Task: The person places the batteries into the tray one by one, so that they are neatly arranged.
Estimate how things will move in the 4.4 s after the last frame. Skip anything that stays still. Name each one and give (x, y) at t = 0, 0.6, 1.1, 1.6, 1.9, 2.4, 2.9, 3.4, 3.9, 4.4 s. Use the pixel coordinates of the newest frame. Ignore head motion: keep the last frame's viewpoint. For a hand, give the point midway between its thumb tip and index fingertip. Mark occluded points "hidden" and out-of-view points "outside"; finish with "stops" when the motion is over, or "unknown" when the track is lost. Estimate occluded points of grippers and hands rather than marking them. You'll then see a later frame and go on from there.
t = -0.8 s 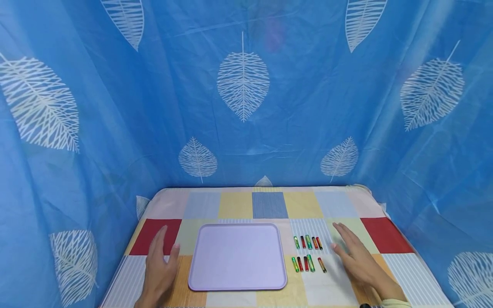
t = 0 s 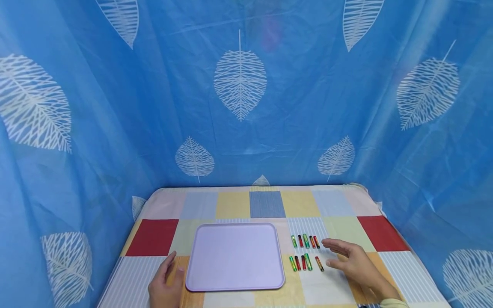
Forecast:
orange and black battery: (320, 264) (320, 264) (319, 264) (307, 253) (288, 248) (265, 239) (233, 235) (207, 245) (197, 251) (193, 256)
left hand: (178, 261) (189, 268) (191, 270) stops
right hand: (326, 252) (318, 261) (317, 266) (306, 255) (289, 249) (264, 239) (232, 235) (205, 246) (195, 251) (190, 257)

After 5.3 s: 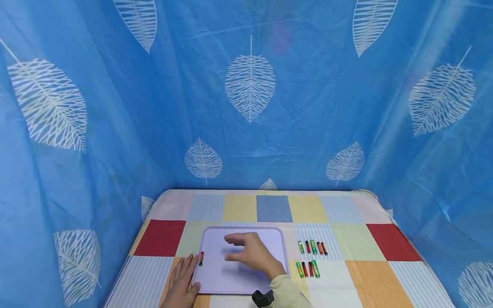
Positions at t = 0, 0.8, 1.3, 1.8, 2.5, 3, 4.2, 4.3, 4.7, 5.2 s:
green battery: (316, 269) (316, 269) (316, 269) (316, 269) (316, 269) (316, 265) (253, 249) (249, 249) (228, 250) (210, 258)
right hand: (226, 249) (271, 253) (299, 260) (314, 265) (315, 268) (315, 266) (254, 249) (249, 249) (229, 251) (209, 259)

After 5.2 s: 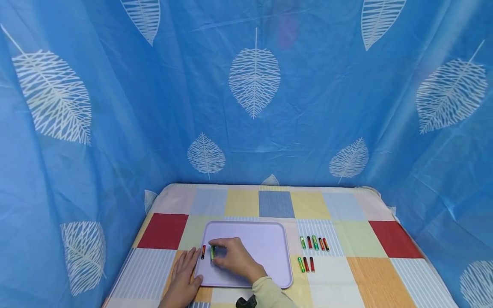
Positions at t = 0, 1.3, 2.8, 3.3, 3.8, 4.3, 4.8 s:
right hand: (212, 254) (210, 253) (265, 249) (289, 254) (307, 261) (312, 264) (312, 263)

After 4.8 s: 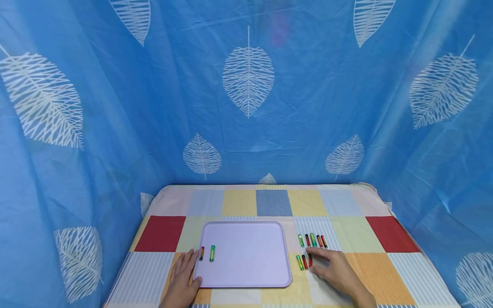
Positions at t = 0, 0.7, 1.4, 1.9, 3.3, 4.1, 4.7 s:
red and black battery: (310, 260) (284, 251) (258, 243) (237, 243) (215, 253) stops
right hand: (310, 261) (284, 251) (258, 243) (237, 243) (213, 253) (231, 251) (252, 248)

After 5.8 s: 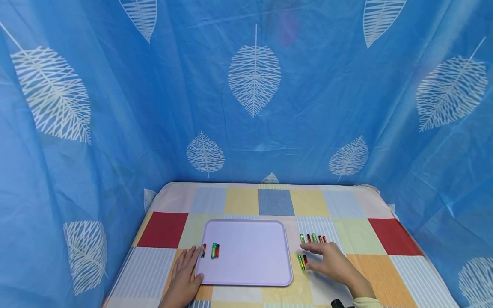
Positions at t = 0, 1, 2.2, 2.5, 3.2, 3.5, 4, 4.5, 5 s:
red and black battery: (306, 260) (302, 258) (235, 246) (226, 248) (216, 251) stops
right hand: (304, 258) (301, 259) (234, 246) (224, 249) (213, 252) (211, 253) (210, 253) (218, 252) (234, 251)

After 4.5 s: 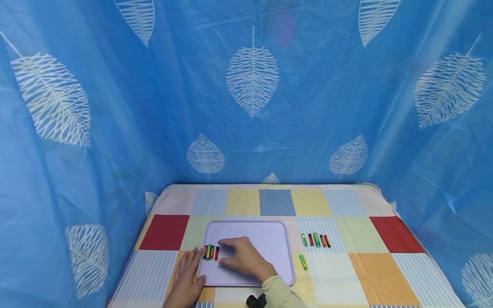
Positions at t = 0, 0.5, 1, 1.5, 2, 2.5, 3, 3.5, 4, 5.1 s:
green and yellow battery: (303, 262) (303, 262) (303, 262) (303, 262) (303, 262) (303, 262) (303, 260) (282, 254) (258, 248) (223, 253)
right hand: (220, 254) (236, 252) (256, 250) (279, 253) (298, 260) (302, 263) (302, 260) (283, 254) (259, 249) (222, 255)

